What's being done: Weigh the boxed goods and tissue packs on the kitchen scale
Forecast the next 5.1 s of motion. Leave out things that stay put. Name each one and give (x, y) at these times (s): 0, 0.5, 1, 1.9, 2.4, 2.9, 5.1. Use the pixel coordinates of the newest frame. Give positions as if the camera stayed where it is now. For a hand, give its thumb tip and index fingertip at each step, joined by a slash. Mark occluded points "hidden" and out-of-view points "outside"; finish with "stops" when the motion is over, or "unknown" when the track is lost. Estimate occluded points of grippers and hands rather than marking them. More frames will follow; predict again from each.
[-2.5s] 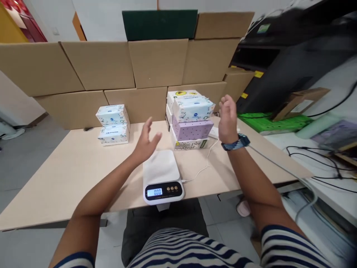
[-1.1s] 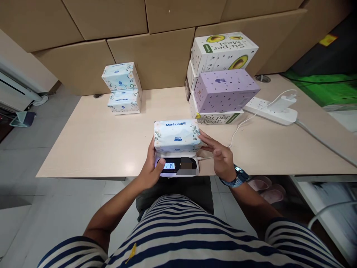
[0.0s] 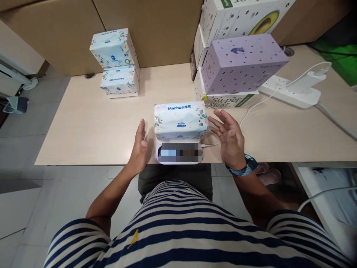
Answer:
floral tissue pack: (181, 121) (181, 121) (181, 121) (178, 121) (64, 23) (103, 70) (107, 67)
purple dotted box: (241, 64) (241, 64) (241, 64) (241, 64) (241, 64) (241, 64) (193, 116)
left hand: (144, 143)/(143, 120) (139, 141)/(138, 119) (128, 136)/(133, 118) (141, 127)/(143, 110) (4, 35)/(40, 28) (93, 84)/(89, 78) (155, 108)/(179, 101)
right hand: (230, 131)/(221, 111) (229, 131)/(222, 111) (223, 129)/(215, 111) (216, 132)/(219, 107) (81, 61)/outside (115, 83)/(115, 56) (240, 126)/(213, 108)

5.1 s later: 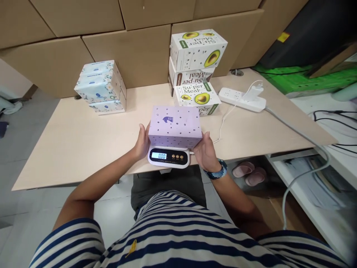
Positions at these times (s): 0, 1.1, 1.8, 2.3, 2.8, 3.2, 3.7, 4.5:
purple dotted box: (175, 126) (163, 126) (168, 126) (167, 125) (167, 125) (156, 129) (102, 128) (103, 117)
left hand: (140, 121)/(161, 115) (122, 121)/(150, 119) (111, 118)/(131, 114) (114, 118)/(129, 112) (98, 150)/(97, 125) (118, 160)/(125, 134) (73, 131)/(84, 133) (174, 109)/(167, 97)
right hand: (209, 130)/(189, 118) (201, 129)/(181, 122) (206, 129)/(190, 119) (209, 127)/(207, 112) (210, 133)/(215, 112) (165, 131)/(168, 113) (113, 135)/(110, 115) unknown

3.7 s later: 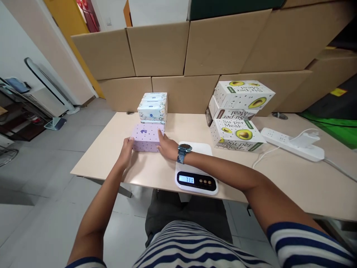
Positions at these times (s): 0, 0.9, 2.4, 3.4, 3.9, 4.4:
purple dotted box: (148, 137) (151, 129) stops
avocado Super Meal box: (237, 134) (237, 134) (203, 145) (203, 145) (203, 145) (200, 146)
left hand: (133, 134)/(136, 138) (225, 135)/(215, 123) (169, 137)/(177, 126) (174, 141)/(179, 126) (175, 140)/(178, 121) (179, 150)/(178, 137)

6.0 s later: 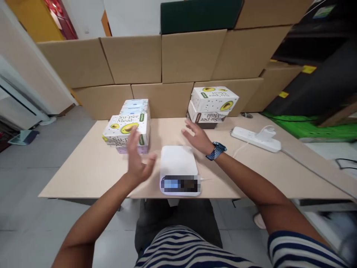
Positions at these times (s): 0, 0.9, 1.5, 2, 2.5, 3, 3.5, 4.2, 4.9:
avocado Super Meal box: (215, 100) (226, 99) (186, 151) (186, 148) (186, 148) (186, 148) (183, 153) (129, 174) (130, 164)
left hand: (156, 156)/(141, 132) (202, 129)/(195, 111) (158, 165)/(167, 148) (138, 165)/(143, 149) (138, 167)/(153, 152) (146, 166)/(156, 154) (160, 167)/(157, 147) (107, 180)/(108, 171) (108, 165)/(111, 159)
right hand: (180, 128)/(182, 119) (253, 109)/(242, 97) (207, 171)/(210, 147) (239, 176)/(237, 155) (245, 175)/(233, 154) (238, 173)/(235, 154) (203, 173)/(207, 144) (145, 190)/(143, 170) (144, 182)/(141, 163)

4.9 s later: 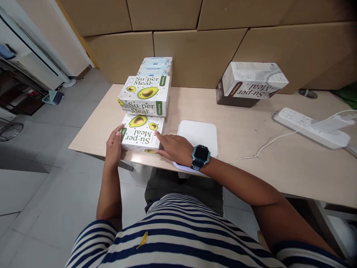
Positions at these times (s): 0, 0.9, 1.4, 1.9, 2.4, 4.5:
avocado Super Meal box: (142, 133) (161, 120) (161, 120) (161, 120) (161, 120) (140, 133)
white and brown Super Meal box: (254, 80) (254, 80) (258, 72) (262, 81) (217, 118) (205, 132)
left hand: (119, 131)/(123, 126) (165, 129)/(162, 108) (253, 46)/(230, 45) (242, 65)/(239, 69) (178, 129)/(182, 115) (124, 136)/(114, 134)
right hand: (154, 152)/(153, 134) (262, 100)/(275, 88) (288, 74)/(284, 74) (316, 109)/(294, 81) (251, 163)/(257, 129) (230, 157)/(225, 134)

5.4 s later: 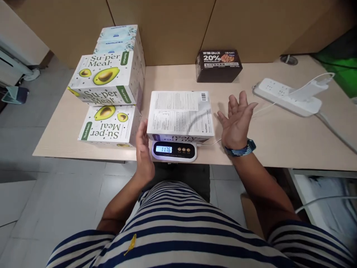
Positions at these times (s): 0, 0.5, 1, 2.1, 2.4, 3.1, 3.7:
white and brown Super Meal box: (180, 115) (180, 115) (180, 115) (181, 116) (181, 114) (86, 147) (85, 128)
left hand: (138, 143)/(145, 119) (137, 135)/(150, 116) (136, 134)/(147, 116) (143, 139)/(150, 120) (143, 128)/(155, 109) (8, 187)/(44, 138) (39, 134)/(62, 124)
right hand: (254, 108)/(242, 87) (247, 104)/(229, 92) (246, 107)/(229, 92) (241, 117)/(250, 97) (225, 122)/(224, 100) (131, 211)/(117, 149) (109, 169)/(100, 129)

